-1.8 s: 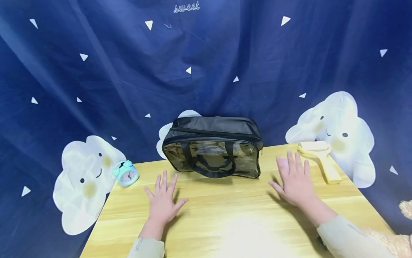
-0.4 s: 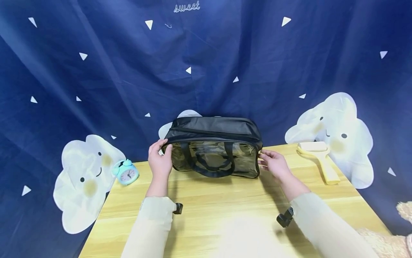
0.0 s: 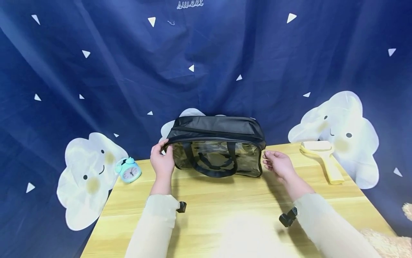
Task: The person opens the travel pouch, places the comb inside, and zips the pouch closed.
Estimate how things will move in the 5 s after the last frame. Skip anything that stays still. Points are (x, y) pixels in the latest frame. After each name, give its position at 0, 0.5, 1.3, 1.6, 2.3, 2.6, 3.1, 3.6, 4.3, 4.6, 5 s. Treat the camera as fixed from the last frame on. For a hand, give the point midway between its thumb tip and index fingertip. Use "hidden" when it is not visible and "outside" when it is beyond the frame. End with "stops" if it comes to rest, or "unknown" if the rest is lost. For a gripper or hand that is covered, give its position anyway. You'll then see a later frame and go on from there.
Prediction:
left hand: (168, 143) (168, 143) (169, 144) (172, 145) (173, 145) (173, 146) (173, 146) (173, 146) (173, 147) stops
right hand: (263, 153) (271, 148) (268, 139) (267, 133) (256, 124) (248, 122) (236, 121) (221, 122) (202, 124) (194, 126) (181, 130)

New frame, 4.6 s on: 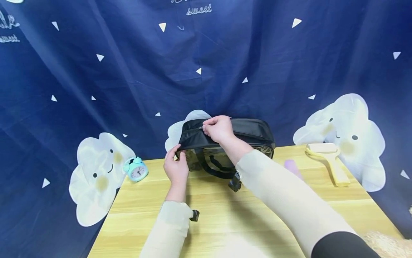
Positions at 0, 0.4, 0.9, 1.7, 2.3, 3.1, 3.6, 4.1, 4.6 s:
purple comb: (292, 168) (292, 168) (292, 168) (292, 168) (292, 168) (304, 177) (303, 175) (305, 174) (307, 171)
left hand: (180, 148) (179, 150) (178, 150) (189, 131) (193, 131) (196, 135) stops
right hand: (201, 126) (188, 131) (184, 133) (207, 125) (311, 166) (306, 199) (310, 199) (312, 193) (313, 188)

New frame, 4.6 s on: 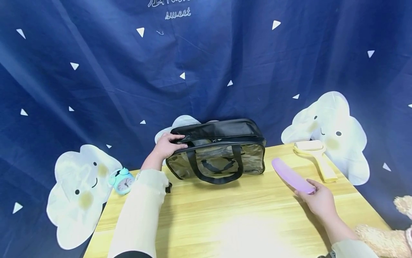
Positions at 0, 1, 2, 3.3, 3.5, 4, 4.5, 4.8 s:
purple comb: (292, 178) (266, 121) (206, 129) hidden hidden hidden hidden hidden
left hand: (183, 141) (184, 141) (183, 142) (177, 139) (171, 140) (172, 143) (173, 152) (175, 155)
right hand: (302, 187) (281, 131) (224, 128) (211, 129) (202, 130) (182, 138) (180, 144) (179, 144)

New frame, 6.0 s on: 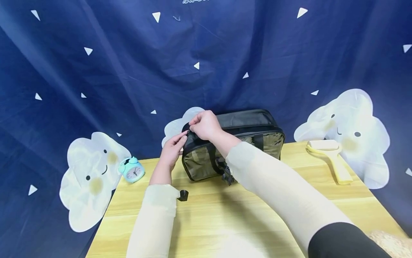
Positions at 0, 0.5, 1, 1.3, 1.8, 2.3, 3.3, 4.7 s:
right hand: (189, 126) (191, 128) (201, 125) (208, 122) (218, 117) (238, 109) (267, 111) (293, 130)

